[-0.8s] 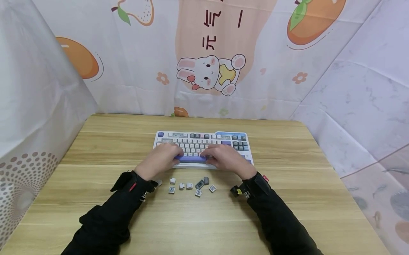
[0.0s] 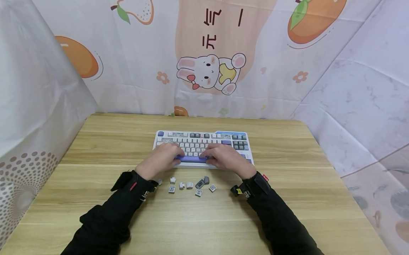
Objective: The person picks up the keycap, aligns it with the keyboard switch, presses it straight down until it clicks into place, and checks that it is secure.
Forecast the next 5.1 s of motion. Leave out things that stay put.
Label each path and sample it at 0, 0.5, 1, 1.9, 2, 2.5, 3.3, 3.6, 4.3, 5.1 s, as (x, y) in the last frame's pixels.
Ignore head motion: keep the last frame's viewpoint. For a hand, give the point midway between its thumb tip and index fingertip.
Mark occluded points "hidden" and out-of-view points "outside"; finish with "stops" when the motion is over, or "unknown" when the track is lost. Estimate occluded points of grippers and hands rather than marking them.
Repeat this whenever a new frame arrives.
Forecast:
right hand: (207, 161) (205, 161) (205, 162) (204, 161) (204, 161) (205, 162) (204, 163) (205, 162) (205, 161) (206, 173)

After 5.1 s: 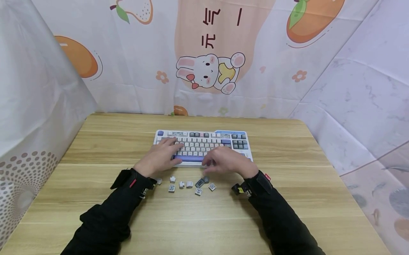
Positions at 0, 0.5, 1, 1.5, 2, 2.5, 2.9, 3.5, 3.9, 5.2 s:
small gray keycap: (206, 179) (206, 179) (206, 179) (205, 178) (205, 178) (205, 177) (204, 177) (203, 175) (203, 173) (210, 158)
right hand: (206, 172) (208, 182) (209, 183) (209, 184) (208, 184) (208, 183) (208, 183) (206, 178) (206, 175) (213, 161)

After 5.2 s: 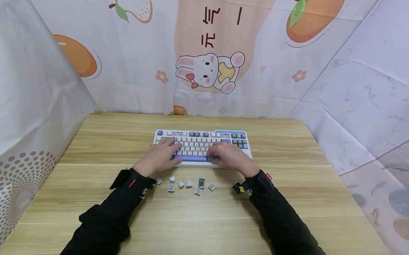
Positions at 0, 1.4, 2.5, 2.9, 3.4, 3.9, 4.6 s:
right hand: (213, 161) (212, 161) (213, 164) (212, 163) (211, 164) (207, 171) (211, 189)

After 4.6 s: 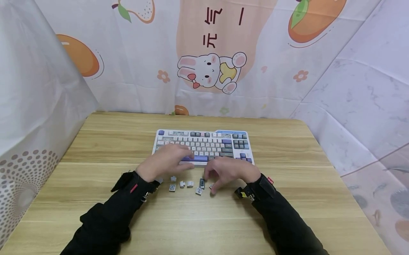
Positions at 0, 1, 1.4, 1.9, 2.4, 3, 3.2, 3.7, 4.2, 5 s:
wide gray keycap: (202, 183) (203, 181) (203, 180) (203, 174) (202, 172) (198, 172) stops
white keycap: (212, 187) (211, 182) (211, 182) (209, 179) (207, 177) (207, 176) (207, 175) (206, 175) (208, 175) hidden
white keycap: (199, 191) (200, 191) (199, 186) (196, 176) (192, 173) stops
left hand: (198, 165) (202, 199) (201, 190) (198, 181) (196, 177) (195, 172) (193, 168) (183, 155) (177, 152) (176, 152)
right hand: (212, 189) (215, 187) (215, 186) (211, 182) (210, 180) (209, 176) (209, 175) (209, 176) (211, 179) (204, 178)

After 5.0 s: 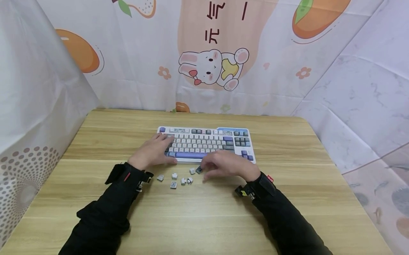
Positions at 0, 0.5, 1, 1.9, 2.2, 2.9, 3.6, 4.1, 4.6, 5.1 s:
white keycap: (183, 181) (183, 181) (184, 182) hidden hidden hidden (186, 173) stops
right hand: (206, 176) (192, 185) (188, 186) (189, 183) (190, 181) (191, 187) (190, 186) (191, 180) stops

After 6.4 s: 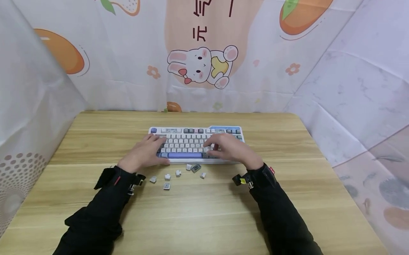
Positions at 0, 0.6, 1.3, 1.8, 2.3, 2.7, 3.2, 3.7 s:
white keycap: (206, 149) (224, 134) (226, 130) (223, 130) stops
right hand: (209, 151) (226, 136) (228, 131) (226, 131) stops

